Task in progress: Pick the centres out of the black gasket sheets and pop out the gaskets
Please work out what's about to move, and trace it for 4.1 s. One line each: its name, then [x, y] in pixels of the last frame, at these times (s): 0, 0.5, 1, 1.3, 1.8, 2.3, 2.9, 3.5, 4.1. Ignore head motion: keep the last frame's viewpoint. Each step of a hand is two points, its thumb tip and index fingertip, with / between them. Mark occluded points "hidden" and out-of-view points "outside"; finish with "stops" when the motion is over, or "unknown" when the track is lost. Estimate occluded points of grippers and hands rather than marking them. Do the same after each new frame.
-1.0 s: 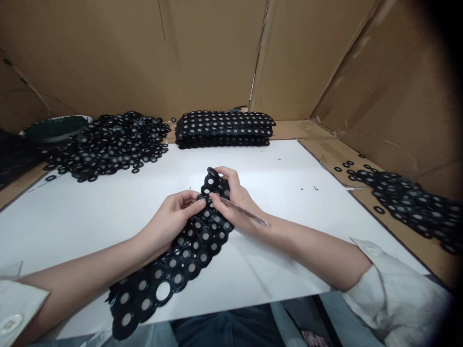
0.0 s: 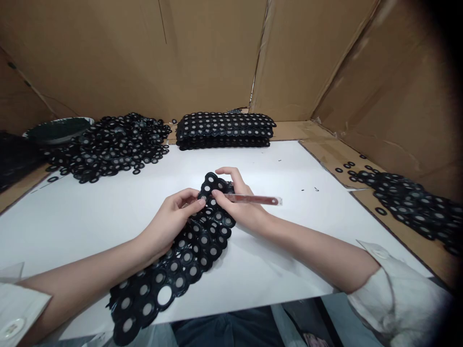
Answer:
pink pointed picking tool: [247, 199] [250, 182] [249, 197] [249, 195] [257, 188] [250, 201] [256, 190] stops
left hand: [207, 201]/[208, 204] [210, 201]/[208, 200] [211, 204]/[215, 202] [211, 202]/[217, 203] [210, 199]/[212, 193] [212, 203]/[220, 200] [207, 198]/[207, 200] [210, 200]/[214, 202] [208, 196]/[208, 197]
right hand: [216, 192]/[216, 176] [221, 185]/[220, 177] [218, 193]/[216, 180] [218, 193]/[218, 176] [222, 185]/[221, 178] [220, 192]/[220, 178] [219, 186]/[225, 191] [223, 186]/[231, 192] [219, 187]/[233, 196]

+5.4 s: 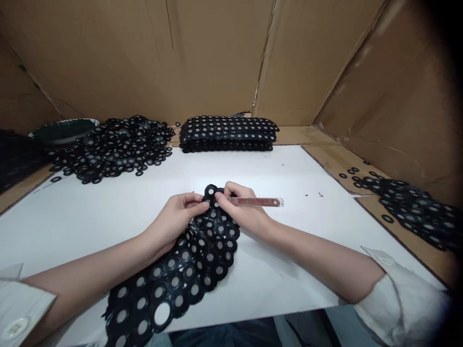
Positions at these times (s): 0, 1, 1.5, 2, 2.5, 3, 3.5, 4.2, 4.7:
black perforated gasket sheet: [182, 270] [183, 268] [182, 249] [172, 223] [160, 237] [158, 239] [158, 246] [160, 156] [167, 161]
pink pointed picking tool: [250, 201] [260, 188] [279, 162] [249, 144] stops
left hand: [213, 204]/[210, 206] [214, 207]/[210, 207] [197, 187]/[194, 185] [182, 168]/[180, 153] [178, 179]/[186, 179] [151, 158]/[158, 173] [180, 182]/[184, 176] [158, 90]/[168, 91] [104, 57]/[124, 73]
right hand: [218, 194]/[232, 204] [228, 181]/[235, 194] [257, 171]/[257, 174] [216, 161]/[210, 161] [175, 184]/[172, 189] [179, 181]/[183, 190] [188, 181]/[194, 192] [168, 102]/[176, 113] [184, 105]/[182, 121]

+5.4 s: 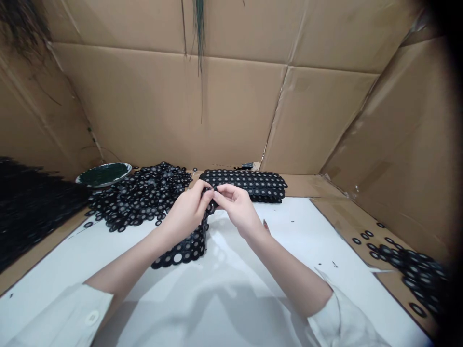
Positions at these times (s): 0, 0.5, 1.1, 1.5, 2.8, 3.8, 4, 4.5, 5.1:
black perforated gasket sheet: [194, 241] [201, 242] [201, 247] [206, 245] [200, 233] [206, 237] [219, 244] [212, 234] [212, 237]
left hand: [213, 193]/[215, 192] [206, 200]/[210, 196] [215, 206]/[218, 195] [218, 208]/[221, 201] [226, 232]/[227, 237] [242, 241]/[240, 248] [218, 213]/[220, 217] [226, 238]/[227, 251] [234, 263]/[226, 266]
right hand: [211, 193]/[210, 193] [213, 196]/[210, 198] [216, 203]/[220, 198] [219, 202]/[221, 203] [240, 260]/[242, 262] [240, 264]/[237, 262] [247, 252]/[245, 248] [243, 261]/[242, 257] [245, 264]/[240, 255]

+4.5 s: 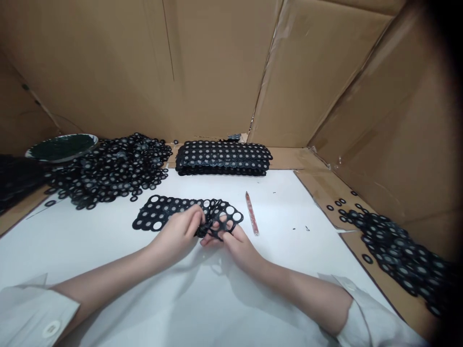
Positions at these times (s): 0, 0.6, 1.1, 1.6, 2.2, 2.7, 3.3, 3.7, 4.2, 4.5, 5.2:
black perforated gasket sheet: [184, 208] [186, 212] [187, 211] [192, 221] [189, 221] [192, 219] [188, 212] [191, 222] [196, 230] [185, 209] [186, 210]
small black gasket ring: hidden hidden hidden hidden hidden hidden [199, 228] [183, 206] [249, 191] [296, 181] [296, 181]
left hand: [200, 211]/[201, 223] [208, 234]/[201, 237] [203, 229]/[204, 224] [185, 201]/[181, 194] [141, 171]/[131, 167] [184, 219]/[181, 219] [204, 230]/[203, 239] [187, 204]/[186, 216] [310, 178]/[320, 162] [223, 226]/[218, 216] [214, 233]/[214, 231]
right hand: [217, 232]/[217, 229] [219, 234]/[214, 227] [217, 239]/[215, 236] [216, 227]/[211, 234] [214, 231]/[222, 233] [213, 232]/[220, 236] [211, 236]/[208, 237] [211, 236]/[210, 238] [217, 230]/[222, 225] [219, 230]/[218, 222] [215, 232]/[213, 239]

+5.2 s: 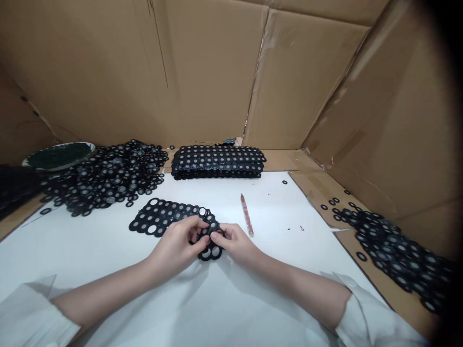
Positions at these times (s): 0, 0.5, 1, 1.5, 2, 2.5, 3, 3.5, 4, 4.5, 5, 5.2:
black perforated gasket sheet: [181, 214] [187, 224] [180, 212] [185, 219] [195, 230] [190, 228] [190, 228] [197, 231] [200, 227] [200, 222] stops
small black gasket ring: [285, 182] [285, 182] [285, 182] [285, 181] [330, 183] hidden hidden hidden hidden hidden hidden hidden
left hand: [209, 235]/[208, 233] [180, 192]/[183, 191] [206, 221]/[210, 220] [208, 223]/[214, 227] [205, 214]/[210, 220] [184, 191]/[186, 191] [119, 181]/[122, 182] [197, 241]/[198, 222] [196, 241]/[200, 220] [184, 228]/[187, 228] stops
right hand: [209, 234]/[208, 242] [208, 235]/[204, 238] [213, 231]/[211, 242] [287, 182]/[283, 175] [329, 186]/[329, 184] [236, 215]/[237, 207] [246, 213]/[243, 212] [225, 229]/[222, 225] [218, 228]/[217, 233] [217, 229]/[217, 231] [216, 236]/[215, 233] [215, 237]/[214, 235]

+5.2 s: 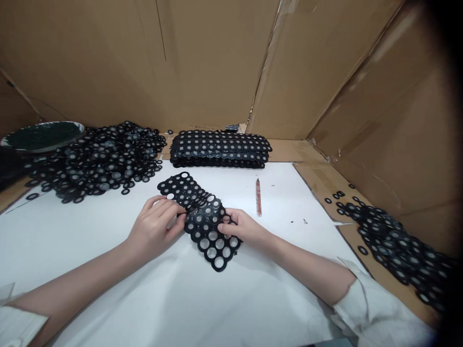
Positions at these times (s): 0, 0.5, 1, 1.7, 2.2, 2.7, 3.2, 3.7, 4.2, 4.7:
black perforated gasket sheet: [201, 212] [201, 212] [204, 211] [201, 200] [205, 209] [204, 212] [207, 207] [207, 207] [207, 205] [207, 215]
left hand: [182, 217]/[185, 217] [182, 217]/[184, 217] [204, 228]/[205, 224] [221, 223]/[221, 220] [197, 213]/[207, 204] [192, 196]/[197, 203] [206, 223]/[209, 225] [213, 237]/[214, 227] [201, 218]/[205, 220] [179, 193]/[186, 194]
right hand: [217, 229]/[216, 226] [216, 230]/[216, 227] [215, 229]/[213, 225] [215, 228]/[212, 226] [218, 223]/[224, 217] [215, 231]/[223, 223] [215, 231]/[223, 220] [214, 226]/[221, 219] [219, 230]/[214, 222] [223, 234]/[213, 225]

